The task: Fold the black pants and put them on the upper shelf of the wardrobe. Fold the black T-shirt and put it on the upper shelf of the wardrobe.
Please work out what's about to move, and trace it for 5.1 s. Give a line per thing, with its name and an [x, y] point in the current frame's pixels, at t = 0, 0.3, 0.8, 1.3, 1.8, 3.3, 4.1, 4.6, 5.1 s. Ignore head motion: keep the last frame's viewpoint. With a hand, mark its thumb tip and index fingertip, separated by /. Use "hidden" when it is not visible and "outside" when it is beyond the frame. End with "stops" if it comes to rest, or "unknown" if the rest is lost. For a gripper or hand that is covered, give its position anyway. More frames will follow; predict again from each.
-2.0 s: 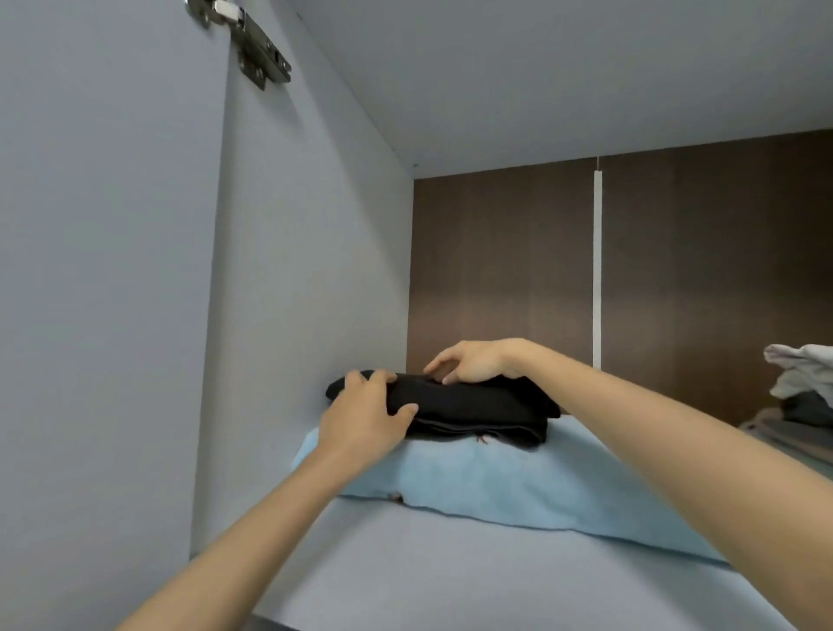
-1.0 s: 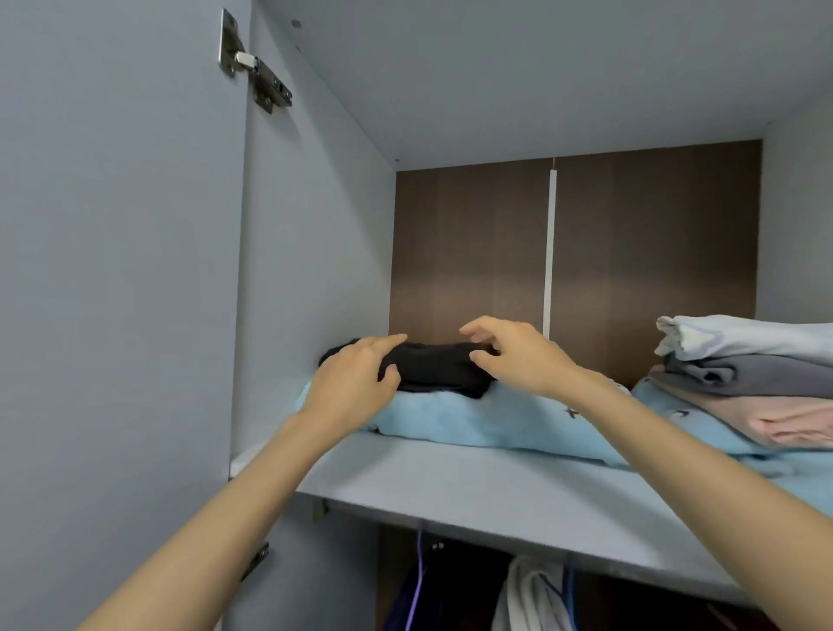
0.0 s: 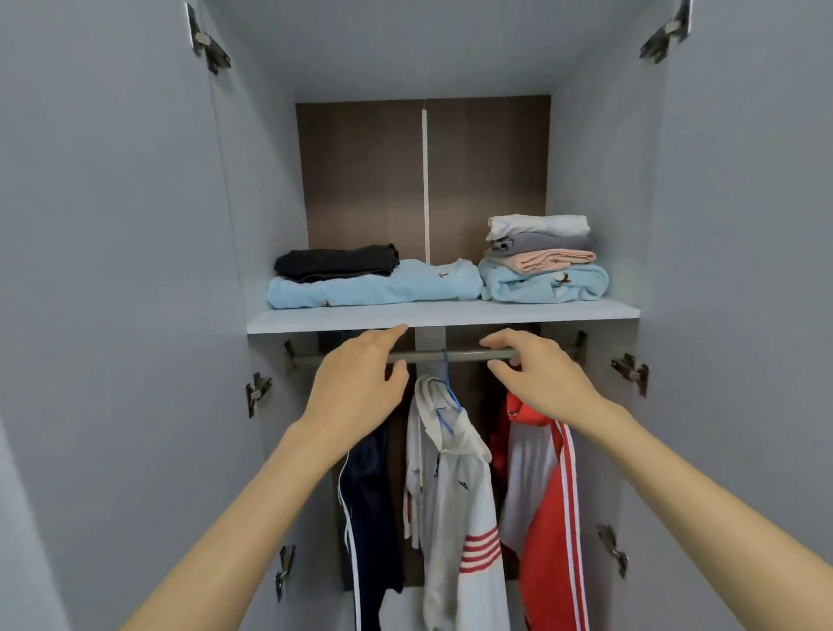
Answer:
left hand: [403, 352]/[403, 310] [459, 440]/[467, 387] outside unknown
right hand: [491, 359]/[479, 339] [586, 482]/[562, 448] outside unknown

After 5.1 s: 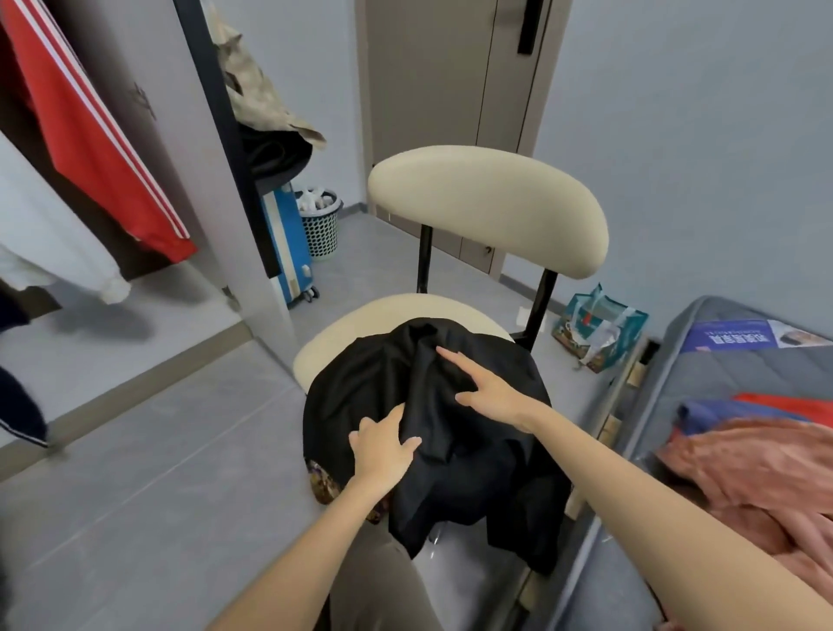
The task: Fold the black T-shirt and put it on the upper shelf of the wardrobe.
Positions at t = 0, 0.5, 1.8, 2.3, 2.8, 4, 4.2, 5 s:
black long-sleeved shirt with teddy bear print: [436, 436] [429, 419] [390, 402] [368, 450] [312, 497] [295, 509] [273, 495] [357, 548]
left hand: [418, 430]/[402, 388] [463, 284]/[453, 246] outside [333, 216]/[285, 10] outside [267, 123]/[291, 76] [121, 42]/[181, 24] [326, 364]/[241, 24]
right hand: [459, 397]/[435, 348] [493, 388]/[482, 328] [586, 231]/[569, 208] outside [415, 326]/[395, 221] [416, 14]/outside [410, 212]/[373, 191] [302, 85]/[298, 108]

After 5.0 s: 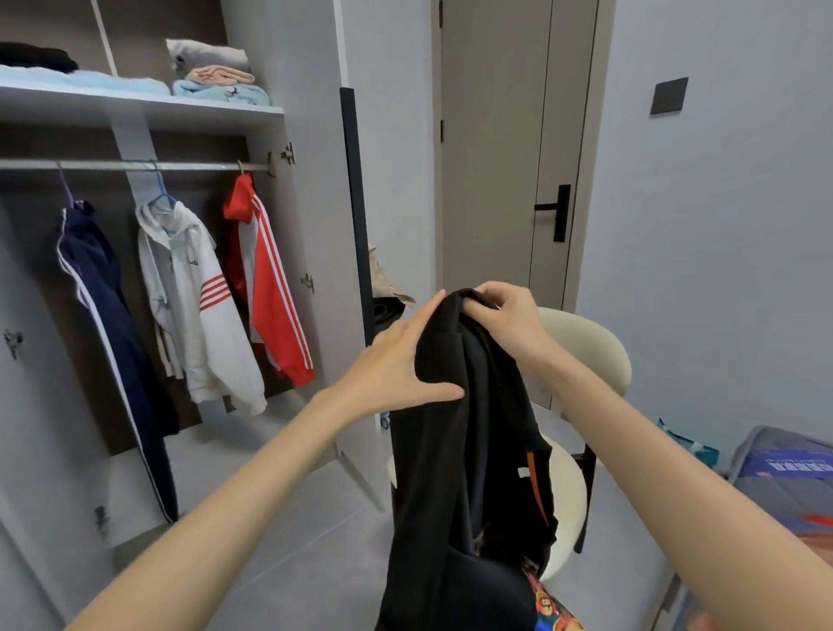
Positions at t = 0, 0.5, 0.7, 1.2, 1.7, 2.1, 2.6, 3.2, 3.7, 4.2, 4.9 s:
black long-sleeved shirt with teddy bear print: [469, 501] [459, 508] [413, 506] [410, 512] [430, 493] [407, 503] [386, 488] [447, 353] [480, 161] [493, 311] [494, 502]
left hand: [465, 389]/[448, 289] [416, 311]/[434, 301] [396, 291]/[417, 292] [379, 287]/[394, 292] [431, 325]/[433, 288] [408, 299]/[417, 299] [342, 277]/[351, 279] [259, 86]/[266, 88] outside outside [401, 335]/[406, 336]
right hand: [457, 300]/[456, 306] [461, 328]/[466, 316] [466, 426]/[465, 385] [457, 412]/[461, 425] [452, 307]/[441, 312] [473, 450]/[468, 399] [493, 402]/[486, 409] [607, 40]/[595, 33] unknown

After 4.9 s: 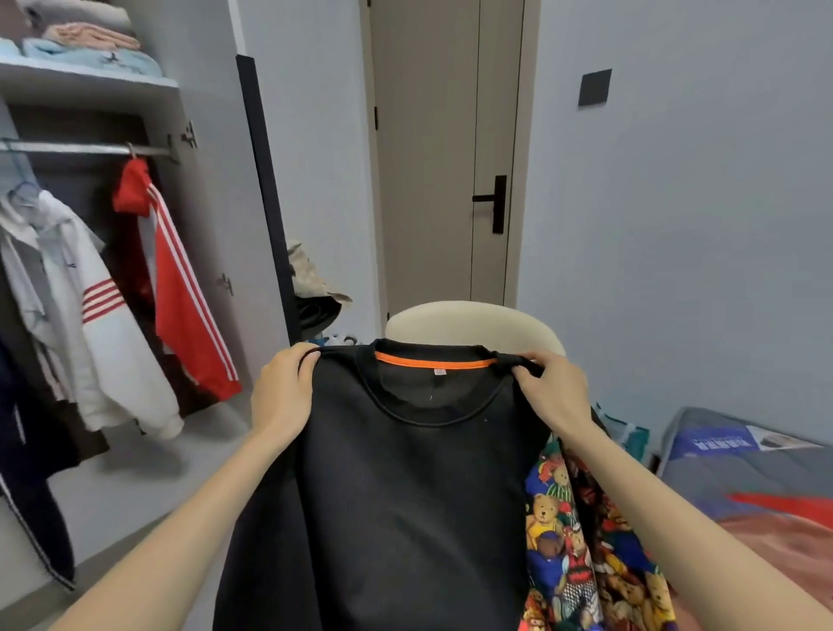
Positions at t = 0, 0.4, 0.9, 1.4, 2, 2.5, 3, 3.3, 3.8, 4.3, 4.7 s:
black long-sleeved shirt with teddy bear print: [423, 540] [421, 488] [419, 517] [420, 531] [429, 541] [428, 545] [429, 593] [434, 618] [451, 614] [448, 618] [428, 559]
left hand: [310, 349]/[319, 348] [347, 364]/[351, 366] [364, 411]/[367, 415] [368, 437]/[370, 426] [408, 462]/[398, 445] [418, 480]/[404, 463] [472, 514]/[469, 494] [500, 538]/[497, 521] [626, 603]/[582, 567] [475, 513]/[474, 497] [390, 440]/[381, 443]
right hand: [520, 365]/[505, 355] [490, 377]/[483, 372] [475, 420]/[473, 418] [475, 443]/[471, 425] [462, 463]/[466, 447] [465, 482]/[469, 464] [534, 565]/[559, 555] [574, 613]/[590, 627] [602, 482]/[596, 486] [593, 454]/[595, 459] [519, 431]/[521, 442]

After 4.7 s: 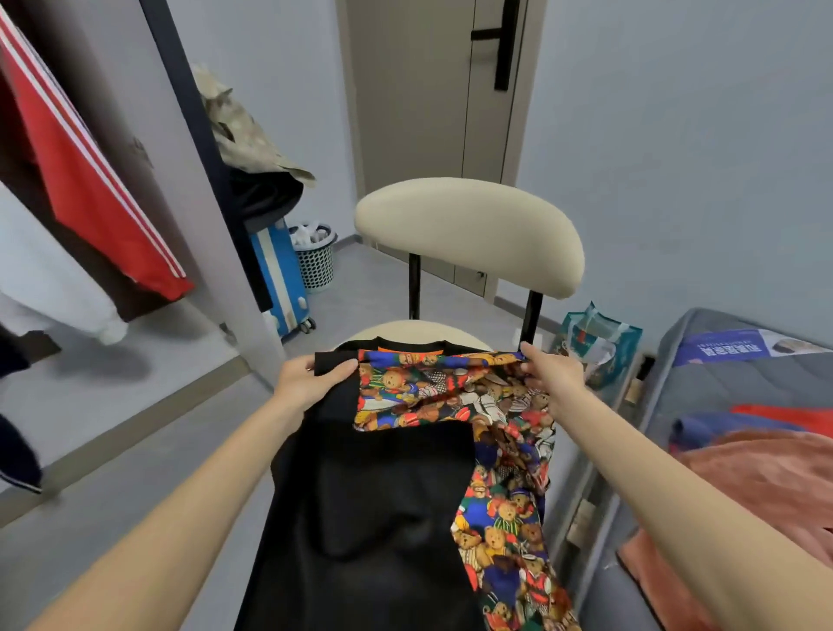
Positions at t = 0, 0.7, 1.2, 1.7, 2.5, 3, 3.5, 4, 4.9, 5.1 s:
black long-sleeved shirt with teddy bear print: [404, 494] [399, 466] [396, 469] [409, 471] [378, 488] [377, 486] [375, 481] [339, 488] [329, 502] [329, 501]
left hand: [357, 359]/[346, 363] [304, 367]/[301, 370] [361, 360]/[359, 339] [397, 393]/[387, 370] [252, 469]/[262, 459] [276, 456]/[270, 443] [265, 443]/[265, 460] [232, 393]/[225, 424] [230, 458]/[213, 452] [170, 451]/[179, 452]
right hand: [520, 347]/[522, 361] [424, 388]/[432, 368] [433, 403]/[437, 379] [478, 403]/[495, 384] [341, 431]/[333, 396] [315, 428]/[302, 395] [312, 429]/[303, 395] [289, 462]/[262, 419] [236, 389]/[233, 402] [255, 368]/[249, 369]

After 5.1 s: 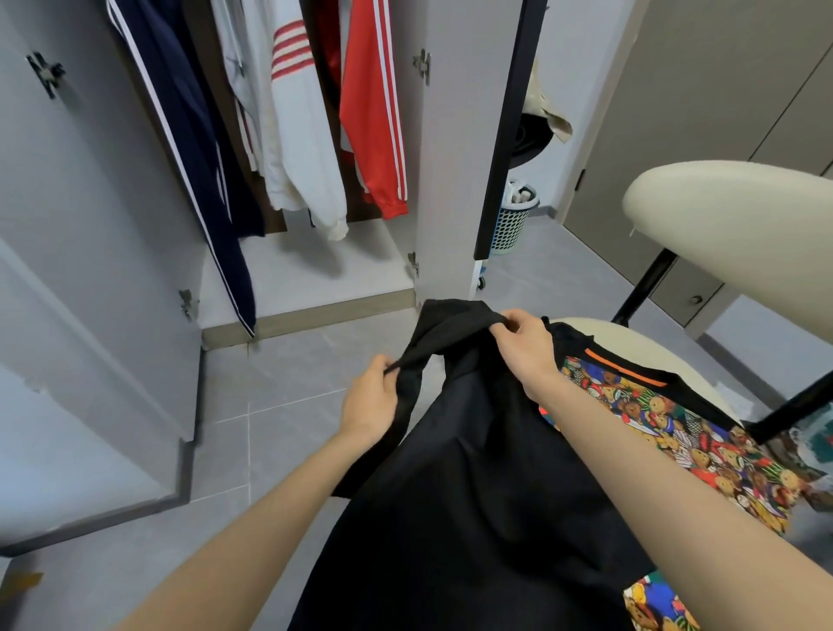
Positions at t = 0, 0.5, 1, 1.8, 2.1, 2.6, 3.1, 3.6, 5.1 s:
black long-sleeved shirt with teddy bear print: [527, 494] [535, 526] [593, 590] [594, 531] [578, 496] [581, 486] [577, 462] [580, 470] [592, 445]
left hand: [393, 366]/[397, 370] [412, 323]/[417, 333] [567, 362]/[581, 361] [544, 404]/[555, 394] [527, 375]/[545, 372] [531, 337]/[519, 337] [564, 322]/[567, 301] [578, 393]/[565, 358] [570, 340]/[555, 327]
right hand: [495, 322]/[486, 321] [490, 334]/[492, 333] [577, 486]/[617, 408] [693, 472]/[690, 439] [620, 402]/[618, 387] [603, 394]/[611, 394] [621, 406]/[631, 376] [658, 447]/[680, 428] [714, 420]/[724, 408]

